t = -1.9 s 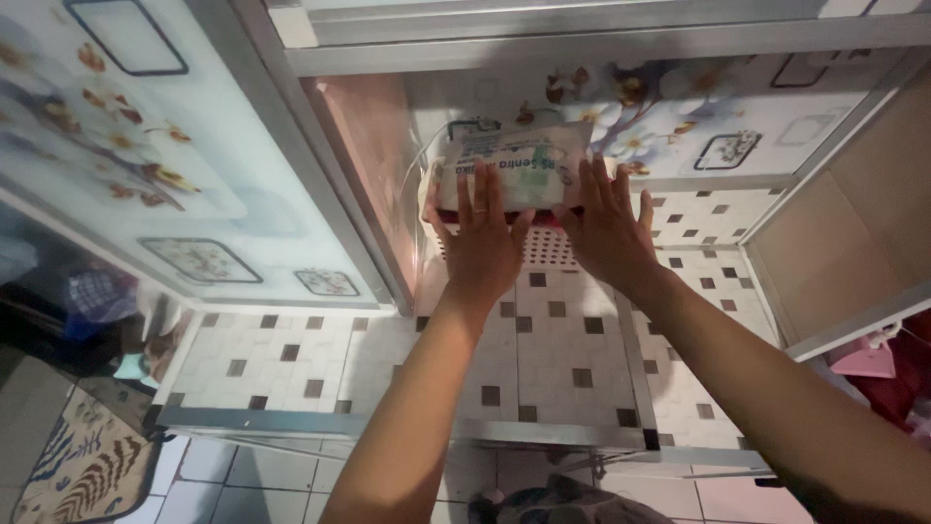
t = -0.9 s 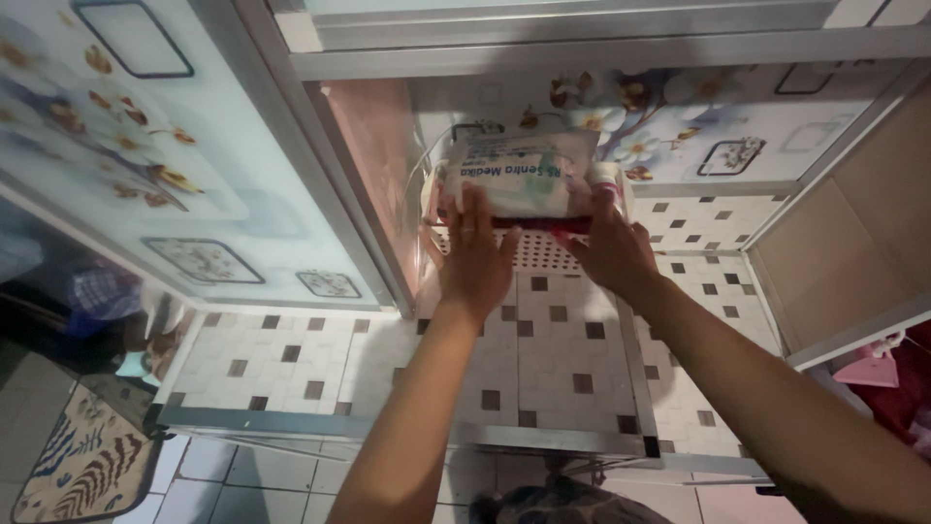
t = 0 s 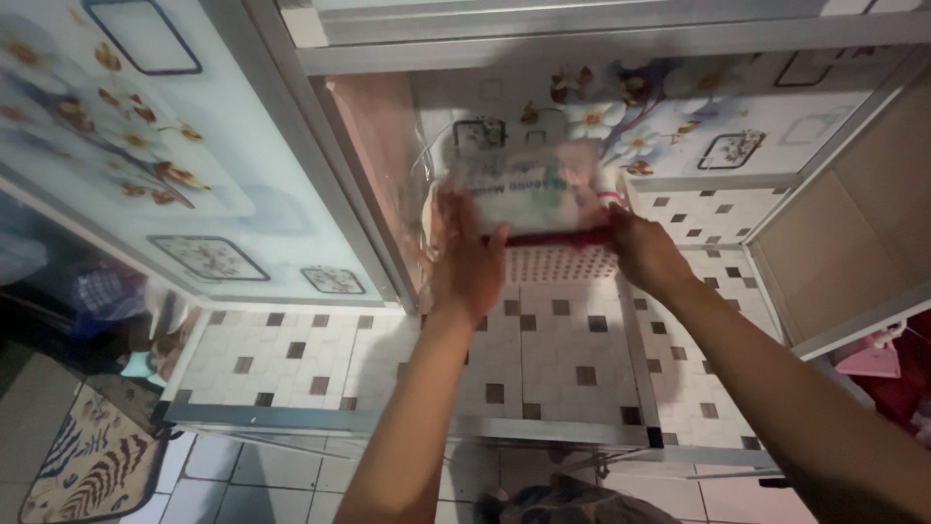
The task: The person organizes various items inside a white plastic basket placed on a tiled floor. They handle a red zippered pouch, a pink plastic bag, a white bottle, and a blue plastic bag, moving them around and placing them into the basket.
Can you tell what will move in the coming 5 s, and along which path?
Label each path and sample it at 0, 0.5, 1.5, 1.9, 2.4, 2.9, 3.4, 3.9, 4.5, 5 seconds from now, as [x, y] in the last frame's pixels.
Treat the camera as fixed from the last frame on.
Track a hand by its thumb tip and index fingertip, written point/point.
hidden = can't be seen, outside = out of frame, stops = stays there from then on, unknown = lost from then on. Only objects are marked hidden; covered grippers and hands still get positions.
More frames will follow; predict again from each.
white perforated plastic basket: [535, 255] [537, 304] [522, 347] [534, 324] stops
translucent pouch with red zipper: [529, 196] [539, 248] [531, 276] [525, 267] [566, 256] [516, 203] [507, 179] [489, 192] [529, 186] [695, 199]
left hand: [501, 225]/[459, 189] [489, 248]/[441, 204] [506, 255]/[484, 230] [517, 200]/[503, 228] [539, 210]/[554, 228] [485, 191]/[498, 177] [469, 196]/[453, 179] [475, 219]/[448, 189] [502, 219]/[472, 170] [519, 261]/[515, 253]
right hand: [614, 240]/[607, 215] [638, 312]/[615, 284] [591, 343]/[596, 320] [614, 257]/[589, 259] [643, 156]/[612, 178] [576, 236]/[587, 156] [587, 164]/[569, 126] [570, 151]/[551, 126] [585, 176]/[605, 151] [736, 221]/[750, 207]

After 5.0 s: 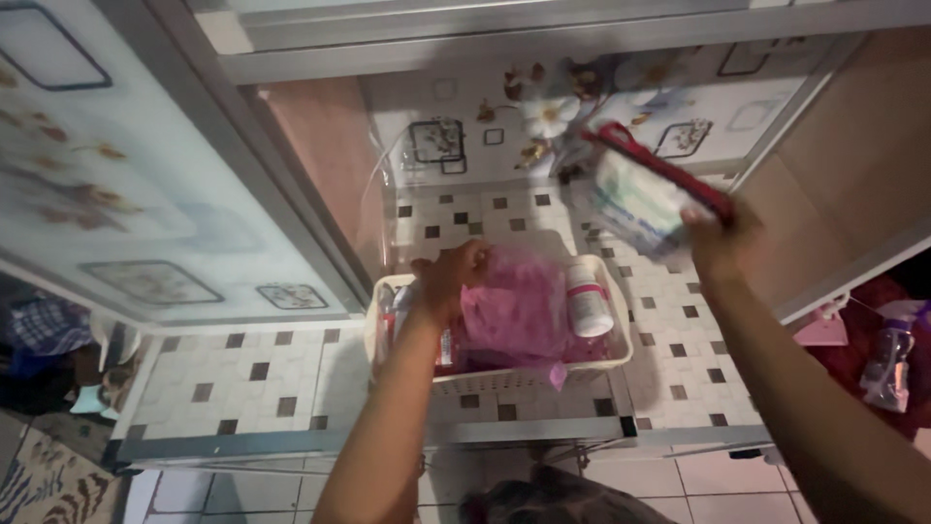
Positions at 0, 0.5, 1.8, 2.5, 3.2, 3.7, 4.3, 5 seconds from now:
translucent pouch with red zipper: [647, 194] [655, 273] [463, 170] [463, 189] stops
pink plastic bag: [514, 306] [514, 306] [514, 306] [514, 306] [508, 245] [458, 201] [446, 214] [423, 240]
left hand: [487, 265]/[483, 257] [476, 300]/[487, 276] [408, 184]/[398, 149] [456, 216]/[461, 215] [486, 268]/[512, 212] [447, 184]/[447, 189] [441, 201]/[441, 183] [417, 226]/[420, 219]
right hand: [689, 212]/[700, 198] [687, 286]/[700, 287] [514, 157]/[515, 154] [528, 231]/[505, 212] [529, 183]/[515, 183] [509, 170]/[491, 174] [484, 244]/[490, 212] [444, 340]/[433, 309]

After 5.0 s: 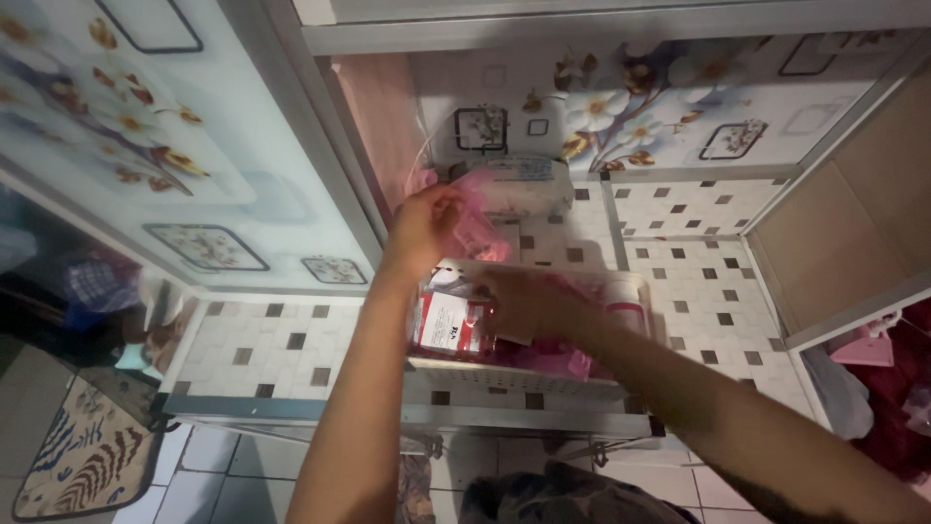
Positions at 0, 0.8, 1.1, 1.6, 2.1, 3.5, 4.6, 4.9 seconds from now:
pink plastic bag: [468, 221] [465, 209] [431, 200] [489, 235] [489, 235] [489, 235] hidden hidden
pink plastic bag: [550, 354] [550, 354] [550, 354] [550, 354] [550, 354] [556, 324] [531, 283] [509, 255]
red and white labelled packet: [454, 323] [455, 303] [486, 199] [462, 189] [458, 231] [452, 231] [452, 231] hidden
white paper envelope: [511, 305] [511, 305] [511, 305] [483, 307] [495, 296] hidden hidden hidden
white bottle with pink stripe: [624, 309] [624, 309] [624, 309] [624, 309] [624, 309] [637, 364] hidden hidden
left hand: [461, 206]/[466, 200] [456, 216]/[469, 206] [435, 181]/[461, 193] [457, 193]/[451, 174] [446, 239]/[431, 201] [525, 292]/[545, 293] [529, 269]/[520, 264] [499, 224]/[500, 217]
right hand: [479, 324]/[469, 292] [480, 301]/[470, 272] [500, 217]/[495, 219] [490, 301]/[480, 278] [520, 281]/[511, 281] [589, 355]/[590, 326] [579, 225]/[573, 215] [554, 243]/[559, 227]

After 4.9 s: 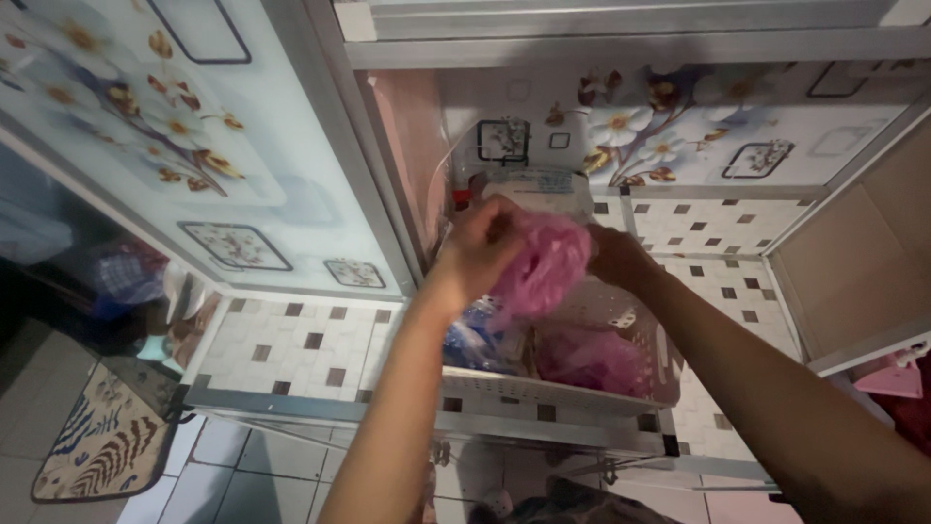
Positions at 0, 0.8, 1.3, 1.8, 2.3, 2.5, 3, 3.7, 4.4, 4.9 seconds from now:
pink plastic bag: [541, 265] [520, 214] [539, 216] [522, 238] stops
pink plastic bag: [589, 360] [589, 360] [599, 361] [590, 299] [565, 217] [550, 208] [529, 224] [578, 255] stops
clear plastic bag with blue contents: [477, 335] [477, 335] [477, 335] [477, 335] [477, 335] [477, 335] [477, 335] [477, 335] [506, 343] [531, 293]
small green and red sachets: hidden [536, 351] [536, 351] [536, 351] [536, 351] [536, 351] [536, 351] [538, 350] [566, 340] [579, 259]
left hand: [524, 235]/[524, 227] [490, 200]/[500, 198] [529, 220]/[543, 221] [566, 300]/[571, 265] [523, 212]/[536, 188] [516, 207]/[513, 201] [514, 239]/[532, 210] [514, 252]/[511, 250] [487, 342]/[479, 297] [505, 262]/[505, 263]
right hand: [573, 255]/[579, 239] [593, 257]/[588, 247] [588, 355]/[587, 343] [596, 271]/[571, 271] [585, 253]/[580, 174] [571, 224]/[566, 165] [544, 247]/[543, 228] [539, 359]/[549, 362] [538, 330]/[541, 331] [559, 277]/[575, 282]

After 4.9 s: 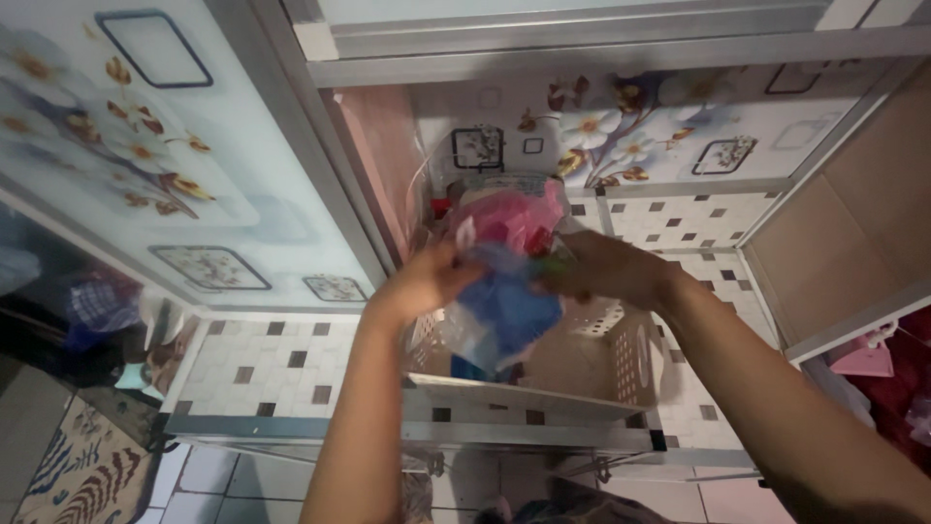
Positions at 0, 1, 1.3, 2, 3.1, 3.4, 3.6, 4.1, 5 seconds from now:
pink plastic bag: [532, 221] [532, 221] [532, 221] [532, 221] [532, 221] [532, 221] [532, 221] [528, 238] [555, 289]
clear plastic bag with blue contents: [502, 303] [485, 216] [490, 217] [490, 217] [491, 222] [506, 263] [508, 275] [499, 293] hidden
small green and red sachets: [550, 265] [535, 200] [585, 184] [596, 266] hidden hidden hidden hidden hidden
small teal packet: [468, 368] [505, 360] [500, 348] hidden hidden hidden hidden hidden [412, 285]
left hand: [481, 271]/[482, 271] [481, 351]/[483, 337] [487, 336]/[496, 307] [422, 245]/[395, 198] [453, 252]/[437, 190] [476, 270]/[489, 224] [481, 279]/[484, 263] [490, 257]/[485, 245] [505, 324]/[512, 265]
right hand: [534, 283]/[551, 287] [514, 228]/[525, 206] [568, 206]/[573, 206] [593, 258]/[588, 277] [610, 276]/[607, 263] [611, 238]/[612, 229] [590, 233]/[589, 218] [526, 288]/[520, 275] [549, 212]/[549, 217]

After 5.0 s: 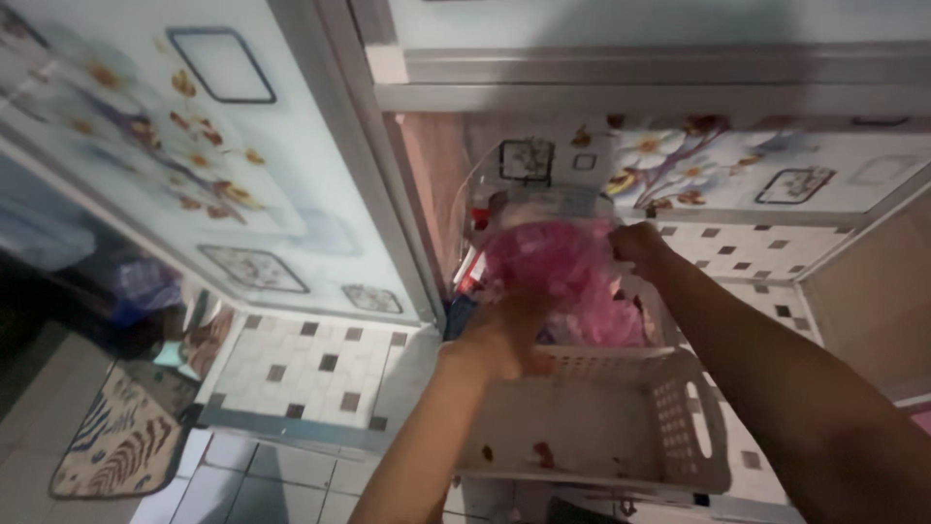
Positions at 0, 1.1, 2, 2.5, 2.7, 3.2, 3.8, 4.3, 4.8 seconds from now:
translucent pouch with red zipper: [550, 211] [762, 269] [698, 436] [742, 499] [696, 481] [691, 449] outside outside hidden
folded white and pink papers: hidden hidden hidden hidden hidden hidden [568, 311] [583, 310] [689, 253]
left hand: [555, 370]/[568, 305] [535, 247]/[557, 247] [536, 312]/[514, 258] [552, 311]/[544, 270] [541, 301]/[542, 275] [535, 297]/[545, 280] [535, 329]/[555, 279] [548, 321]/[565, 277] [536, 339]/[573, 282]
right hand: [602, 238]/[601, 243] [719, 274]/[726, 252] [647, 332]/[666, 262] [556, 287]/[561, 275] [549, 286]/[557, 278] [708, 296]/[719, 290] [591, 336]/[578, 297] [604, 351]/[581, 289] [691, 278]/[689, 236]

